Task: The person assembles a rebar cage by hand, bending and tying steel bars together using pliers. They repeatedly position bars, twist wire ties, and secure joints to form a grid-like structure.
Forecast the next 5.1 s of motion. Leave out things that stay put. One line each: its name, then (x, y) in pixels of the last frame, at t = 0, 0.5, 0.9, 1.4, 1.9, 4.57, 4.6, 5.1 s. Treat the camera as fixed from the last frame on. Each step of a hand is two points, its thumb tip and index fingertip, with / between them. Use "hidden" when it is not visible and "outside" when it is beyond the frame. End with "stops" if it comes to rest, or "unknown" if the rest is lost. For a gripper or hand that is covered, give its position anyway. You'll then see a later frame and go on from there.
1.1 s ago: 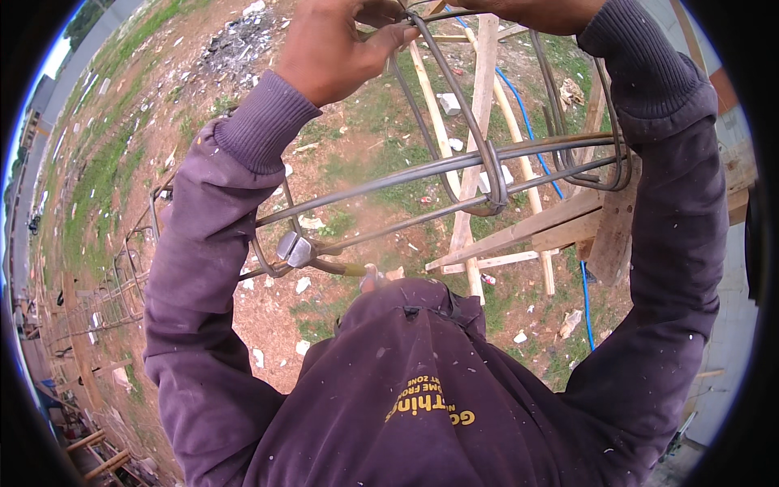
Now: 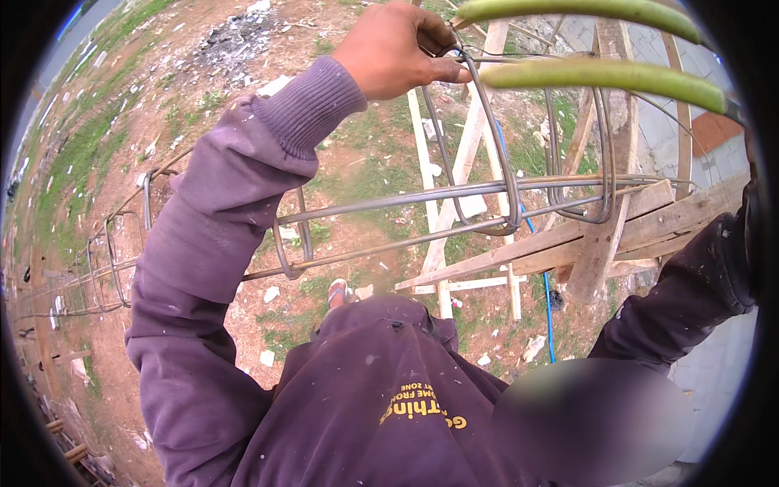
pliers with green handles: hidden (664, 77) (567, 43) (471, 35) (473, 39) hidden hidden outside
left hand: (453, 73)/(436, 47) (443, 58)/(432, 39) (443, 56)/(430, 48) (444, 55)/(428, 48) (446, 56)/(429, 53) (372, 26)/(370, 7) (383, 23)/(380, 5) unknown

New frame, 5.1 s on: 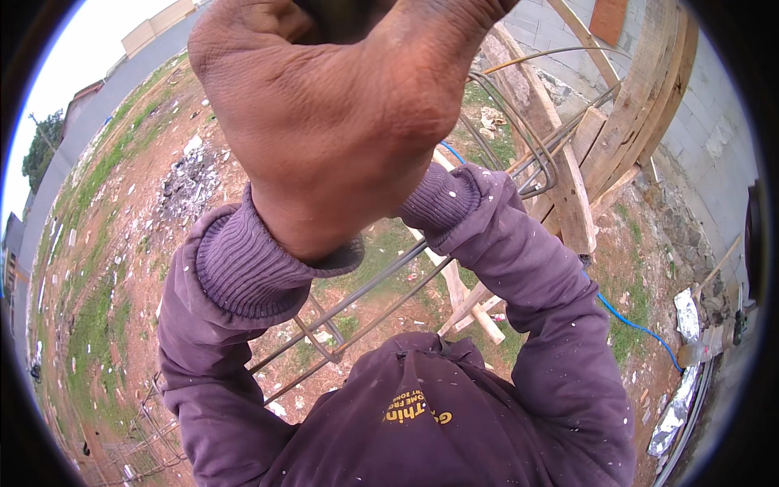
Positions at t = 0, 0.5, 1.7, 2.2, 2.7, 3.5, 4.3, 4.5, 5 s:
pliers with green handles: (335, 17) (521, 134) (398, 102) (379, 100) (381, 71) (442, 400) (425, 375) (473, 346) (590, 305)
short piece of tie wire: hidden hidden hidden hidden hidden (430, 450) (362, 447) (386, 381) (442, 345)
left hand: (367, 50)/(361, 73) (610, 168)/(519, 106) unknown
right hand: (278, 94)/(316, 31) (327, 79)/(346, 55) (312, 27)/(337, 26) (303, 42)/(326, 36) outside (444, 366)/(358, 344) (440, 376)/(432, 364) (483, 357)/(477, 352) (588, 306)/(585, 288)

